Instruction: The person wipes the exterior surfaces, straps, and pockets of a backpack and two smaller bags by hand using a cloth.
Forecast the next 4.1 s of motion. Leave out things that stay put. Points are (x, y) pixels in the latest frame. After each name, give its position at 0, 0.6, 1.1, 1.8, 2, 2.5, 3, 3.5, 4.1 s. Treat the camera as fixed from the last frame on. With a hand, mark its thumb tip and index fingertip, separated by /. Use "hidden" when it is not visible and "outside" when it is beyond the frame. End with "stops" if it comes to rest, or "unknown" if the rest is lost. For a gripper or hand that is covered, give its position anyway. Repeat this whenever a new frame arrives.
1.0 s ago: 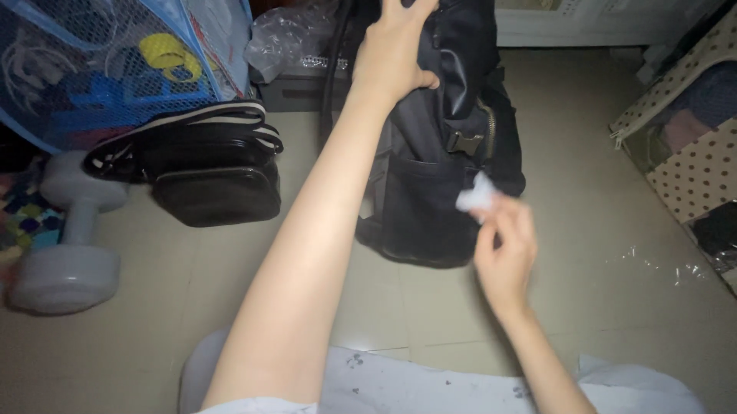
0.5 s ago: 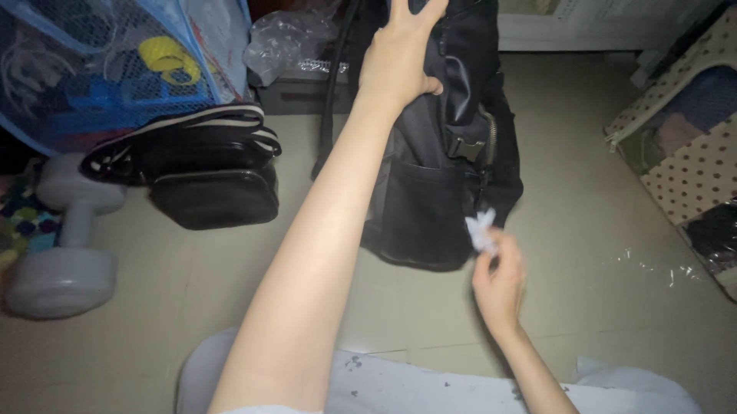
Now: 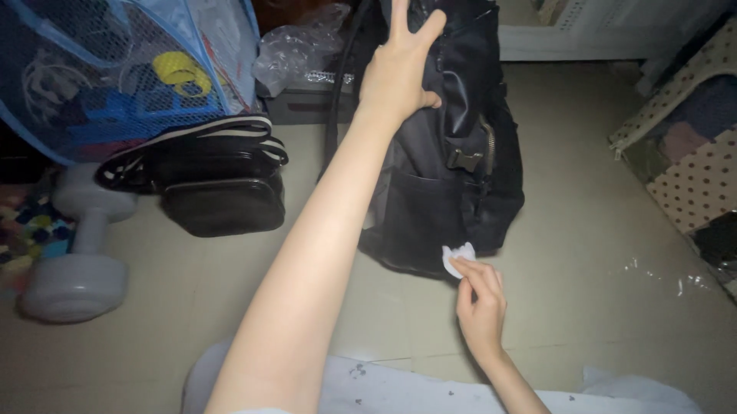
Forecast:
small white cloth: (457, 259) (401, 270) (394, 245) (403, 267) (412, 243) (427, 275) (445, 229) (446, 178) (453, 184)
left hand: (437, 110)/(440, 33) (437, 110)/(446, 32) (434, 110)/(440, 29) (432, 110)/(438, 31) (435, 110)/(439, 32) (434, 111)/(434, 32) (429, 110)/(428, 36) (428, 112)/(422, 36) (425, 112)/(420, 38)
right hand: (470, 273)/(454, 260) (414, 283)/(398, 270) (390, 264)/(378, 239) (392, 287)/(393, 279) (404, 259)/(398, 253) (421, 285)/(415, 282) (440, 252)/(428, 241) (452, 207)/(433, 195) (465, 204)/(447, 200)

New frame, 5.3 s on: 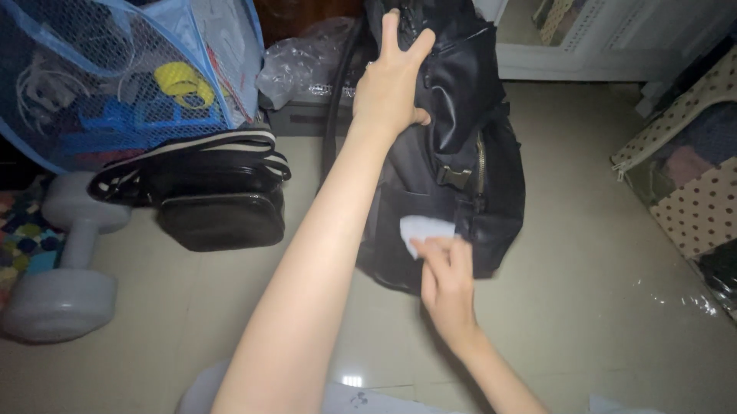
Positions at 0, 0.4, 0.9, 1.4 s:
small white cloth: (425, 232) (406, 294) (385, 231) (410, 203)
left hand: (427, 127)/(429, 45) (427, 128)/(426, 48) (434, 130)/(443, 51) (434, 132)/(442, 51)
right hand: (432, 256)/(412, 244) (408, 309)/(394, 297) (403, 267)/(379, 237) (408, 230)/(385, 205)

